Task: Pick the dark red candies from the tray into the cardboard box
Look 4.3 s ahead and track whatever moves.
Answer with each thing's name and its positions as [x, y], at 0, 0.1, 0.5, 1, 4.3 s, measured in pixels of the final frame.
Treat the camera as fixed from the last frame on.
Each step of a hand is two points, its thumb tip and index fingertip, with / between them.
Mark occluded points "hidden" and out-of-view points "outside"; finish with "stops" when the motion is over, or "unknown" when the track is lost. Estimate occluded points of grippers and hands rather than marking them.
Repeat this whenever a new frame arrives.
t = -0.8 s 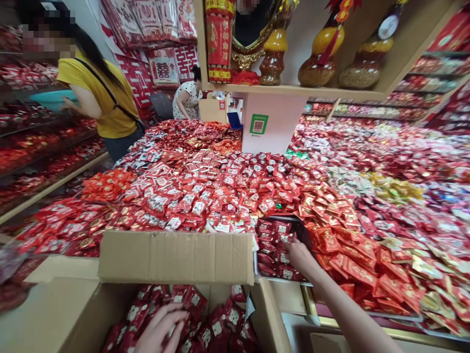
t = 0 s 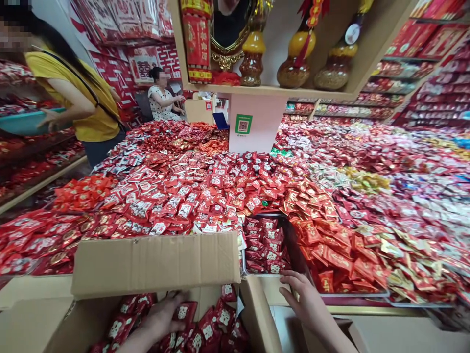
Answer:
dark red candy packet: [184, 314] [184, 314] [174, 311] [209, 317] hidden
left hand: [178, 326]/[185, 297] [180, 326]/[186, 300] [173, 316]/[176, 308] [222, 333]/[210, 307] [222, 333]/[214, 285]
right hand: [283, 287]/[279, 283] [282, 287]/[279, 283] [278, 287]/[274, 284] [216, 311]/[211, 311] [267, 260]/[265, 265]

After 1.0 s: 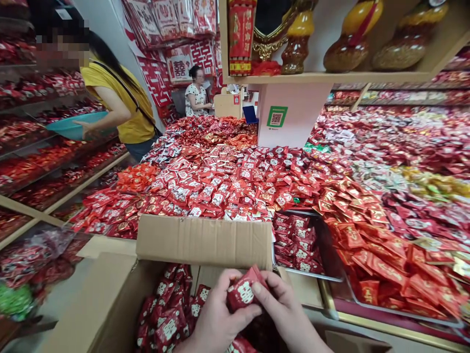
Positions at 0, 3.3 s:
left hand: [258, 307]/[245, 282] [256, 306]/[247, 266]
right hand: [254, 286]/[247, 286] [299, 253]/[297, 258]

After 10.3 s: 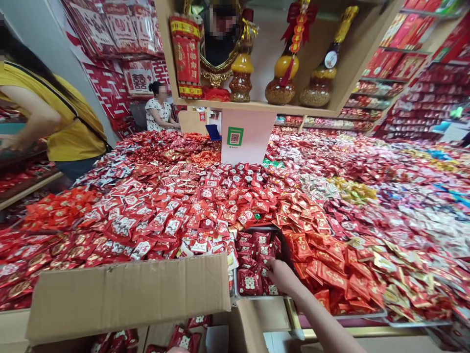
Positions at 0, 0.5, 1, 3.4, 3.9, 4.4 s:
right hand: [271, 272]/[268, 270] [269, 269]/[263, 264] outside/[231, 332] [258, 321]/[261, 332] [271, 242]/[272, 245] [271, 269]/[264, 262]

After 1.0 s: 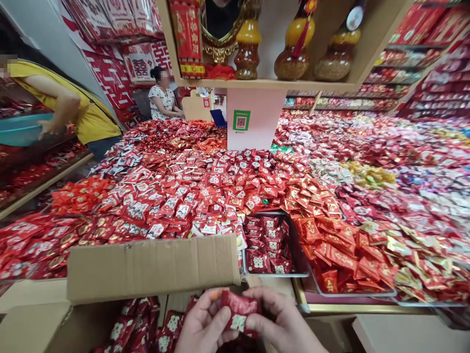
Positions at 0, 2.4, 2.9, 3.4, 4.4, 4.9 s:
dark red candy packet: hidden hidden hidden [208, 316] [217, 339] [222, 331]
right hand: [244, 326]/[239, 305] [265, 295]/[267, 305] [276, 227]/[278, 229] [277, 250]/[270, 244] [285, 235]/[288, 238] [283, 225]/[282, 229]

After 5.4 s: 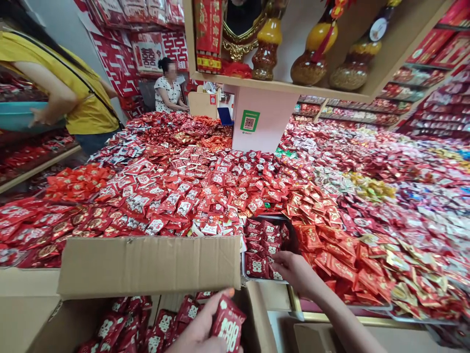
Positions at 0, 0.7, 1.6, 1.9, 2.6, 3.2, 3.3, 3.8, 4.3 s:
dark red candy packet: [228, 325] [260, 239] [277, 209] hidden hidden hidden hidden hidden hidden
dark red candy packet: hidden hidden hidden hidden hidden hidden hidden [248, 323] [256, 314]
left hand: [233, 336]/[232, 292] [260, 243]/[258, 226] [281, 210]/[279, 207] [281, 219]/[279, 216] [294, 212]/[291, 212] [194, 335]/[209, 294] [190, 330]/[207, 293] outside/[251, 301] [258, 323]/[257, 314]
right hand: [274, 262]/[272, 266] [282, 231]/[277, 230] [277, 228]/[270, 228] [278, 233]/[269, 229] [279, 231]/[270, 226] [264, 306]/[260, 308] [269, 310]/[264, 313] [262, 336]/[253, 309] [274, 304]/[264, 307]

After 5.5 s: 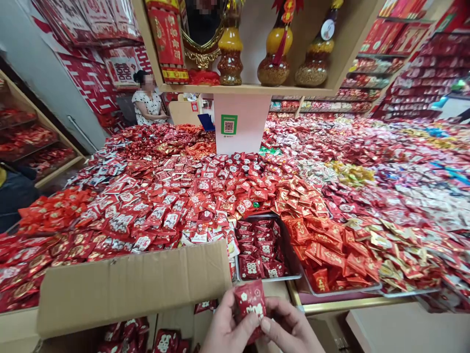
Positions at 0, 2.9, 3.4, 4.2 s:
dark red candy packet: hidden hidden outside [225, 320]

